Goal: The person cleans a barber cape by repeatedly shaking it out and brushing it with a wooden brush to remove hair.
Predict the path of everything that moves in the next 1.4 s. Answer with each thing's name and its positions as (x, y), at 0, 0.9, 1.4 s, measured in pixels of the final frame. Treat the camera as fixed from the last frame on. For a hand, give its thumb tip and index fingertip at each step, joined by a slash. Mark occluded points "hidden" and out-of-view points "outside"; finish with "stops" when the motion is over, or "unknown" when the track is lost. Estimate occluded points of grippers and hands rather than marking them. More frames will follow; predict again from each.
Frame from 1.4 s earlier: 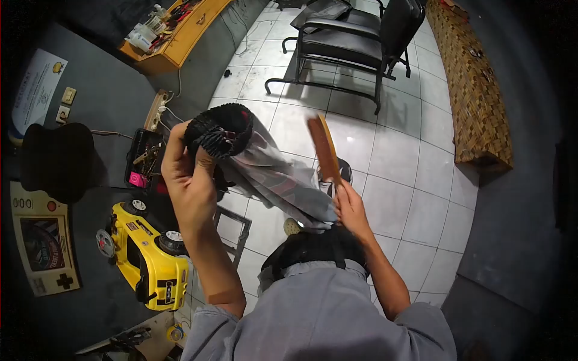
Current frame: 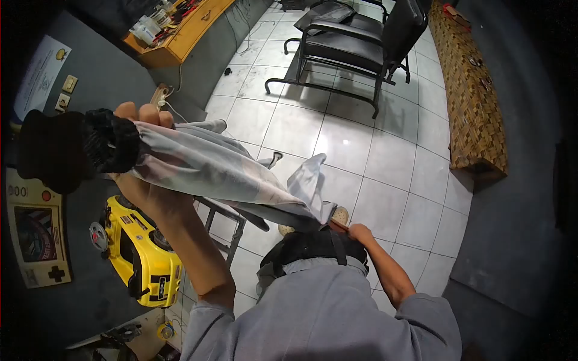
grey barber cape with black collar: (221, 171) (233, 200) (260, 198)
wooden brush: (338, 226) (344, 222) (282, 171)
left hand: (109, 152)/(121, 116) (139, 160)/(148, 126) (242, 150)/(236, 128)
right hand: (347, 228)/(352, 233) (351, 224)/(358, 228) (309, 208)/(308, 213)

